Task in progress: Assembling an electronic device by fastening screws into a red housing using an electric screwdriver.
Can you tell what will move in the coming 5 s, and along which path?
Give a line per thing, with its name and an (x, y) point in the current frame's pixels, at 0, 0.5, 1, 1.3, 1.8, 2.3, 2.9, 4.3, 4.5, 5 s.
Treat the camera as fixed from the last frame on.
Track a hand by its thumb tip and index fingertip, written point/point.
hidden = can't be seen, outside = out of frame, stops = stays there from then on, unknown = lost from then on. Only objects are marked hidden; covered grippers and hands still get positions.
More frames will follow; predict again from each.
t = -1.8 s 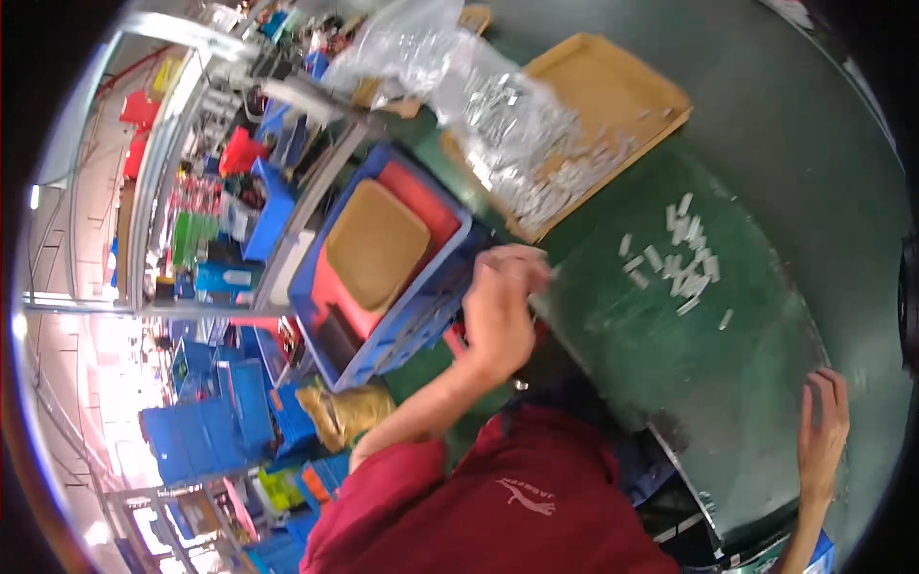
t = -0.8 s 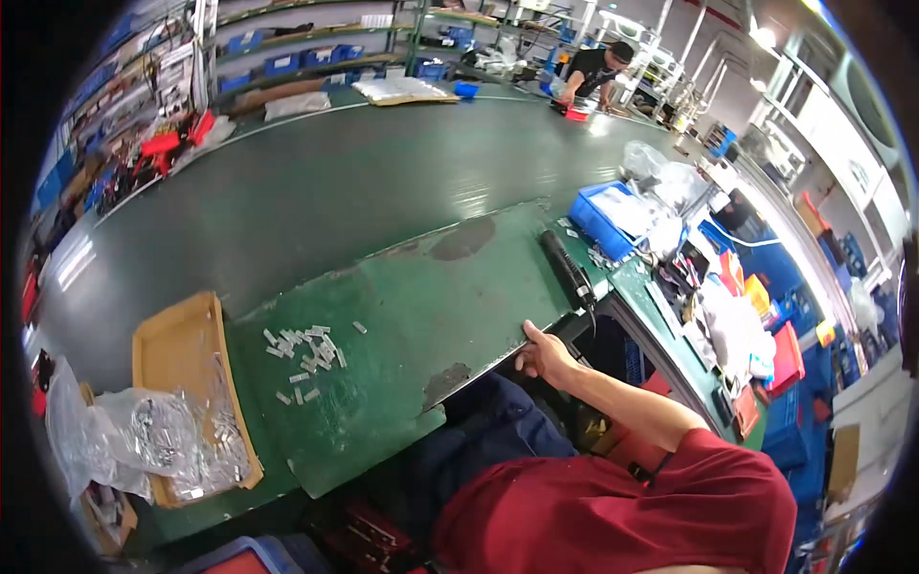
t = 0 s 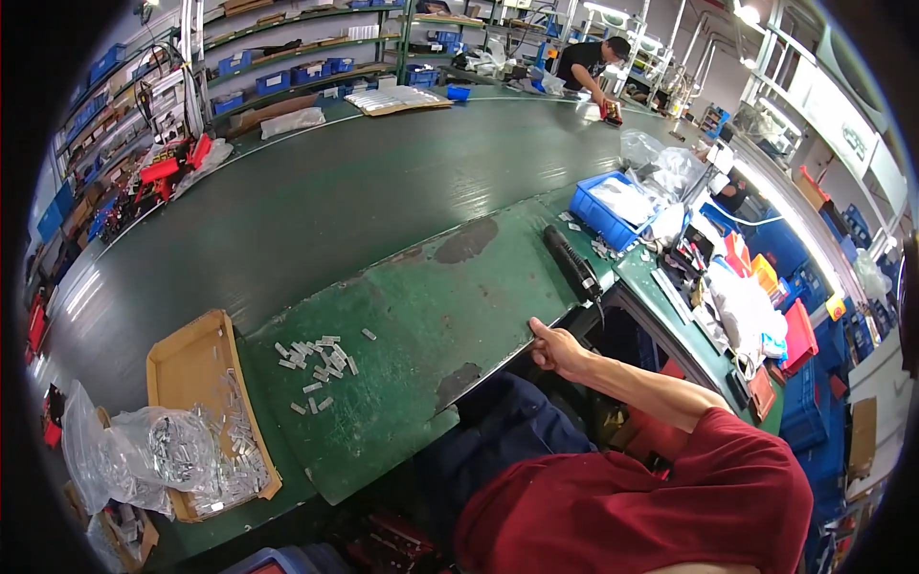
open red inverter housing with circuit board: (391, 548) outside (399, 489) (441, 342) (458, 309) (456, 305) (455, 312) (443, 306) (442, 312) (440, 302)
metal tweezers: hidden hidden hidden hidden hidden (421, 375) (443, 370) (385, 400) (392, 405) (324, 425)
left hand: (386, 513)/(382, 511) outside (318, 521)/(299, 524) (398, 313)/(395, 307) (376, 289)/(370, 276) (447, 366)/(412, 363) (452, 364)/(405, 349) (390, 387)/(362, 384) (393, 389)/(371, 386) (325, 416)/(318, 399)
right hand: (528, 319)/(536, 344) (531, 337)/(517, 365) (496, 371)/(482, 366) (523, 289)/(520, 283) (527, 264)/(519, 265) (543, 263)/(539, 251) (539, 322)/(533, 299) (517, 325)/(511, 308) (533, 325)/(528, 308) (555, 309)/(552, 292)

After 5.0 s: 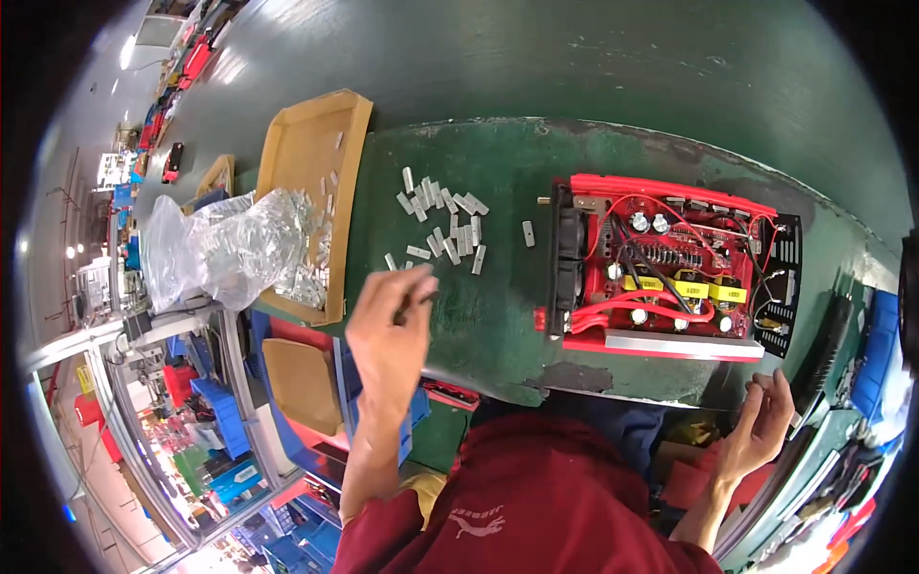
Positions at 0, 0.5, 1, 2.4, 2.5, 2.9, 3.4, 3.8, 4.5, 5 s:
black electric screwdriver: (824, 352) (824, 352) (824, 352) (824, 352) (824, 352) (757, 402) (629, 411) (634, 414) (636, 435) (638, 458)
metal tweezers: (406, 306) hidden hidden (640, 353) (617, 333) (623, 305) (658, 275) (659, 282) (648, 331) (657, 345)
left hand: (419, 291)/(419, 272) (391, 281)/(391, 270) (555, 353)/(563, 332) (641, 360)/(639, 337) (628, 340)/(628, 325) (639, 310)/(640, 299) (668, 285)/(668, 265) (672, 290)/(668, 267) (656, 321)/(663, 314) (661, 339)/(664, 324)
right hand: (753, 392)/(773, 374) (698, 394)/(708, 382) (602, 390)/(607, 362) (704, 392)/(720, 378) (765, 395)/(789, 389) (726, 441)/(758, 424) (604, 466)/(635, 426) (613, 466)/(641, 427) (659, 466)/(614, 445) (657, 478)/(600, 477)

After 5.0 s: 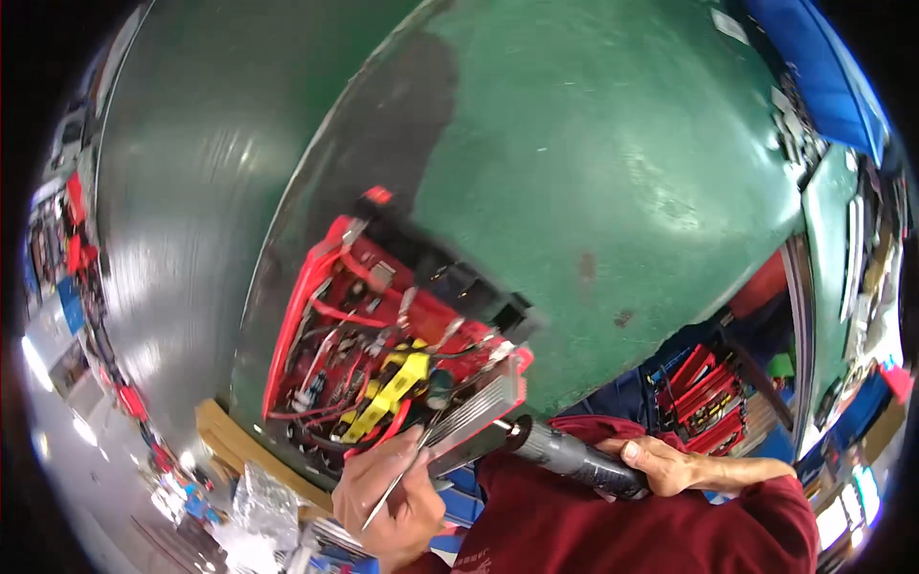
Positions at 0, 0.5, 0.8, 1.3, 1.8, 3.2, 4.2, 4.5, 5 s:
black electric screwdriver: (574, 458) (590, 451) (579, 451) (568, 454) (557, 451) (556, 459) (679, 165) stops
metal tweezers: (398, 478) (413, 486) (416, 488) (408, 495) hidden (449, 469) (362, 486) (346, 488) (352, 484)
left hand: (416, 447)/(395, 448) (437, 449)/(413, 455) (437, 454)/(415, 462) (404, 464)/(411, 448) (400, 519)/(397, 489) (447, 431)/(424, 414) (358, 466)/(371, 457) (338, 467)/(335, 463) (326, 421)/(312, 416)
right hand: (620, 451)/(576, 470) (638, 438)/(591, 471) (632, 448)/(580, 460) (591, 496)/(574, 458) (582, 493)/(566, 462) (597, 451)/(553, 470) (666, 323)/(701, 278) (565, 346)/(539, 350) (532, 418)/(504, 439)

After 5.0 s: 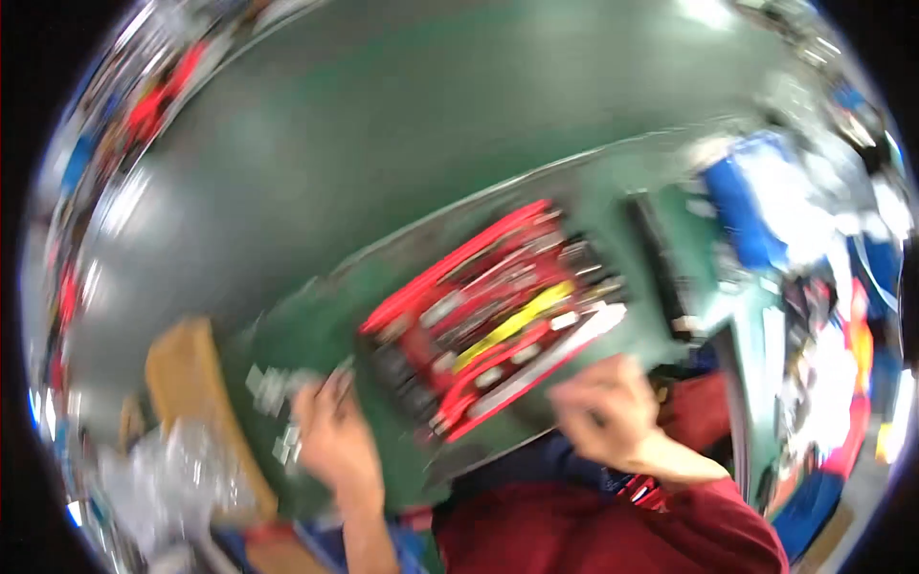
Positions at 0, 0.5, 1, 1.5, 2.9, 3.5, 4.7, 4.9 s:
black electric screwdriver: (662, 265) (662, 265) (662, 265) (662, 265) (525, 463) (528, 458) (564, 479) (561, 478)
metal tweezers: (349, 456) (383, 439) (424, 415) (425, 414) (408, 400) (400, 390) (455, 444) (467, 442)
left hand: (344, 391)/(334, 379) (420, 443)/(416, 431) (370, 422)/(392, 405) (426, 418)/(418, 397) (430, 391)/(422, 381) (426, 384)/(410, 370) (470, 427)/(465, 413) (454, 443)/(447, 419)
right hand: (566, 399)/(560, 391) (465, 455)/(447, 430) (497, 427)/(482, 410) (529, 406)/(516, 394) (542, 504)/(544, 461) (563, 468)/(531, 474) (592, 501)/(555, 496) (590, 497)/(561, 501)

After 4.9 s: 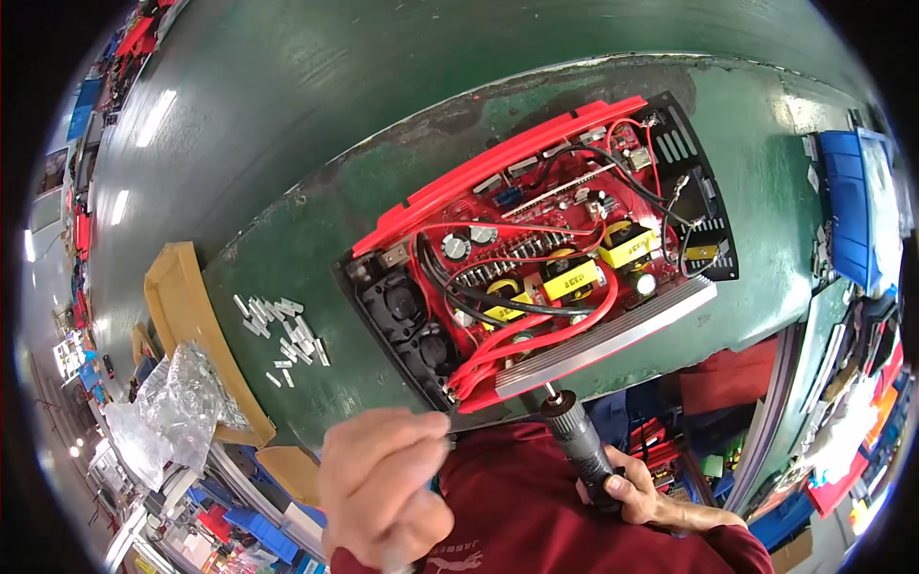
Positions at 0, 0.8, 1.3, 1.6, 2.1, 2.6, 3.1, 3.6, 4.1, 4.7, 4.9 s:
black electric screwdriver: (582, 448) (580, 448) (676, 400) (776, 301) (749, 211) stops
metal tweezers: (481, 427) (541, 418) hidden hidden hidden hidden hidden (423, 386) (430, 378) (455, 406) (463, 424)
left hand: (460, 448)/(454, 425) (497, 406)/(510, 354) (334, 388)/(316, 380) (303, 376)/(294, 371) (284, 364)/(273, 355) (282, 356)/(273, 348) (371, 411)/(348, 395) (329, 410)/(364, 365) (444, 389)/(431, 355) (479, 384)/(464, 381) (495, 388)/(479, 382)
right hand: (606, 480)/(575, 468) (618, 451)/(561, 454) (694, 416)/(657, 395) (767, 340)/(760, 312) (633, 342)/(650, 320) (608, 350)/(617, 333) (419, 476)/(390, 435) (516, 424)/(498, 397) (566, 374)/(540, 359) (581, 318)/(612, 272) (582, 328)/(605, 278)

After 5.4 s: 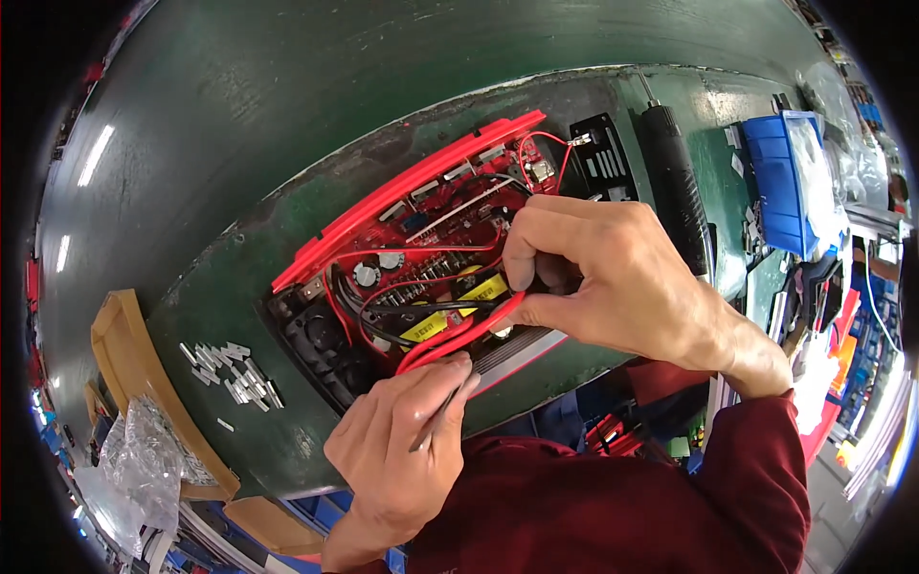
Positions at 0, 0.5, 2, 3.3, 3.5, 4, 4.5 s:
black electric screwdriver: (675, 187) (675, 207) (528, 434) (550, 435) (551, 436) (555, 438) (548, 438)
metal tweezers: (438, 413) (433, 417) (378, 388) (439, 436) (438, 435) (438, 427) (408, 421)
left hand: (461, 383)/(451, 367) (451, 383)/(450, 375) (404, 364)/(395, 355) (458, 390)/(449, 384) (462, 387)/(451, 383) (457, 395)/(452, 376) (381, 472)/(381, 456)
right hand: (524, 307)/(526, 271) (682, 269)/(718, 230) (571, 421)/(532, 466) (606, 436)/(546, 454) (602, 438)/(543, 456) (575, 481)/(547, 455) (592, 461)/(530, 467)

